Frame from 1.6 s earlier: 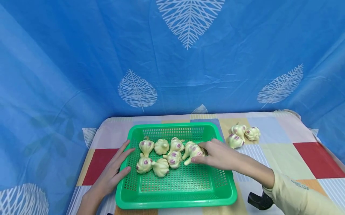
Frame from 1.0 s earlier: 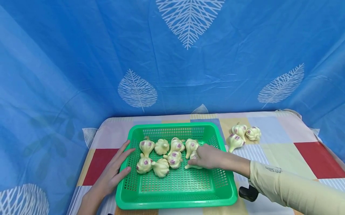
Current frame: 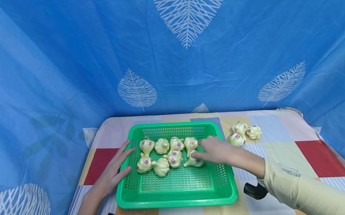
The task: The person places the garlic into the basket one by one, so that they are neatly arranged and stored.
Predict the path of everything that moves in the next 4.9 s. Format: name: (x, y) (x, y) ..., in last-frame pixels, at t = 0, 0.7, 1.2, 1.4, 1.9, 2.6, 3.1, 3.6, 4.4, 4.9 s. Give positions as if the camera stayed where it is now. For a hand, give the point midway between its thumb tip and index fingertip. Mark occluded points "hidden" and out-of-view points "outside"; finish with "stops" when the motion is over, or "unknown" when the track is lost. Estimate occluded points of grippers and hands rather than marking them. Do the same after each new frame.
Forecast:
white garlic bulb with purple marks: (254, 132) (254, 132) (254, 132) (254, 132) (254, 132) (254, 132) (254, 132) (253, 132) (261, 133) (254, 129)
right hand: (197, 156) (209, 148) (222, 148) (230, 147) (256, 149) (265, 138) (259, 129) (256, 131) (265, 133) (258, 131)

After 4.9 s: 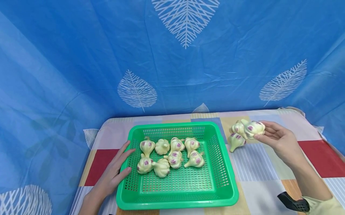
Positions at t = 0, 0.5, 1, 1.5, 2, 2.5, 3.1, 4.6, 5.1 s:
white garlic bulb with purple marks: (254, 129) (235, 131) (202, 144) (165, 168) (152, 182) (149, 185) (151, 180) stops
right hand: (258, 131) (239, 132) (204, 146) (168, 172) (155, 185) (149, 189) (152, 172) (222, 146) (247, 151)

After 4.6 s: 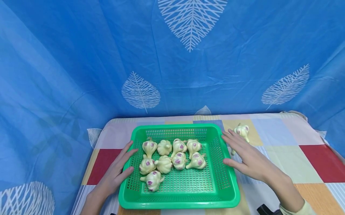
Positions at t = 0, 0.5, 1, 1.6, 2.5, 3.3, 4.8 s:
white garlic bulb with purple marks: (238, 144) (238, 144) (238, 144) (239, 142) (240, 144) (244, 136) (198, 155)
right hand: (224, 148) (249, 153) (251, 153) (243, 143) (242, 143) (245, 136) (196, 160)

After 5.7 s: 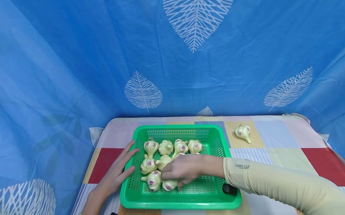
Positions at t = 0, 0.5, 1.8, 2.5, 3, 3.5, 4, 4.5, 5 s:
right hand: (174, 187) (171, 188) (203, 155) (240, 156) (251, 155) (252, 139) (245, 131) stops

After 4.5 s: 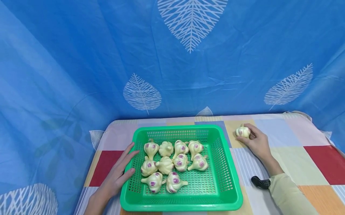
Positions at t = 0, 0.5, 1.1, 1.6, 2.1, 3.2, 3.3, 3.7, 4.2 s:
white garlic bulb with purple marks: (243, 132) (244, 130) (239, 136) (224, 146) (205, 165) (194, 186) stops
right hand: (242, 132) (244, 131) (238, 137) (222, 151) (202, 170) (194, 192) (194, 192) (194, 190) (192, 186)

